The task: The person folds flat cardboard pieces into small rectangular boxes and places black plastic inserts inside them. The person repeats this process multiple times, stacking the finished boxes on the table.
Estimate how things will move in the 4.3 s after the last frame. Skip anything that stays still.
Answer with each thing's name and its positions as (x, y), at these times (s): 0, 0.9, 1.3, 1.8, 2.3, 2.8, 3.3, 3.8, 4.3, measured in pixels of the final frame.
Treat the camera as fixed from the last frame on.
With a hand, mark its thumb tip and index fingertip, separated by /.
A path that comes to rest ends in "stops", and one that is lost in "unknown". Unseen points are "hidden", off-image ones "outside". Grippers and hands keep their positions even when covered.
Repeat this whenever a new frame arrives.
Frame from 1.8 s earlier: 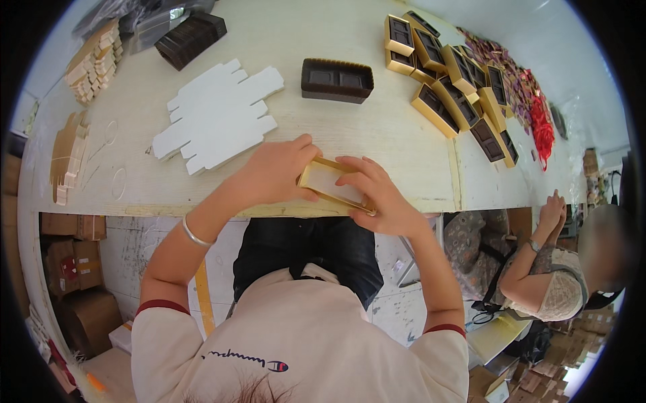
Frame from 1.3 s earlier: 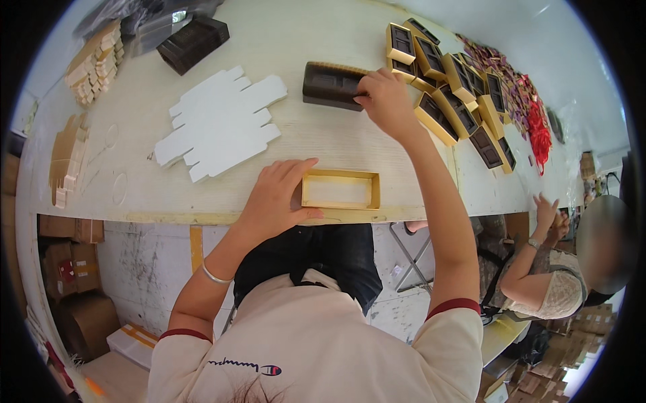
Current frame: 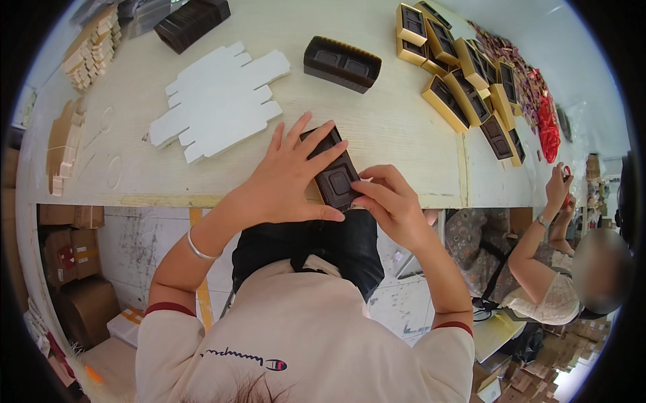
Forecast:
gold cardboard box: (329, 173) (328, 168) (323, 166) (328, 165) (398, 130) hidden hidden hidden hidden
black plastic insert: (332, 167) (332, 164) (326, 160) (330, 161) (401, 126) hidden hidden hidden hidden
white and gold foldable cardboard box: (217, 101) (217, 101) (217, 101) (217, 101) (217, 101) (210, 117) (320, 150) (324, 147) (338, 167)
left hand: (329, 211)/(343, 143) (325, 192)/(345, 148) (293, 155)/(308, 125) (298, 169)/(314, 134) (249, 159)/(238, 116) (195, 133)/(195, 124) (309, 180)/(310, 174) (309, 182)/(302, 177) (325, 180)/(318, 143)
right hand: (356, 202)/(353, 184) (341, 209)/(344, 182) (351, 197)/(349, 171) (362, 192)/(354, 173) (411, 158)/(420, 137) (383, 158)/(403, 119) (364, 184)/(377, 167) (344, 182)/(347, 181) (326, 187)/(328, 148)

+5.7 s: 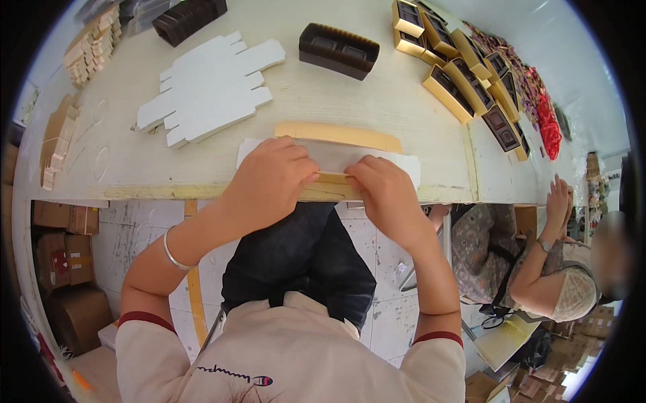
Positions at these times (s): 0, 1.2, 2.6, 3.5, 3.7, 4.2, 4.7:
left hand: (305, 182)/(306, 176) (289, 213)/(305, 189) (317, 186)/(322, 166) (317, 208)/(320, 181) (307, 207)/(313, 184) (330, 193)/(326, 183) (335, 193)/(334, 186)
right hand: (356, 184)/(351, 178) (324, 204)/(330, 194) (329, 195)/(333, 181) (346, 202)/(344, 183) (382, 189)/(373, 163) (340, 186)/(349, 182) (358, 222)/(348, 186)

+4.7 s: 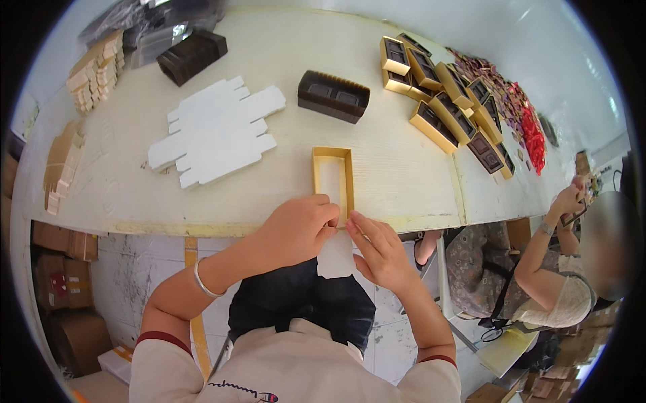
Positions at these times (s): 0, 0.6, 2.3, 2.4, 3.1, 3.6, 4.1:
white and gold foldable cardboard box: (333, 186) (334, 188) (331, 207) (327, 201) (314, 196) (308, 197) (457, 87)
black plastic insert: (333, 95) (333, 95) (345, 196) (324, 195) (315, 193) (309, 194) (464, 86)
left hand: (334, 228)/(333, 223) (331, 223)/(327, 221) (302, 217)/(313, 164) (300, 216)/(309, 167) (320, 225)/(312, 173) (316, 235)/(315, 169) (235, 183)/(225, 145)
right hand: (355, 252)/(345, 221) (342, 231)/(340, 213) (378, 163)/(375, 175) (358, 177)/(355, 163) (356, 221)/(337, 201) (317, 251)/(328, 204) (466, 112)/(478, 89)

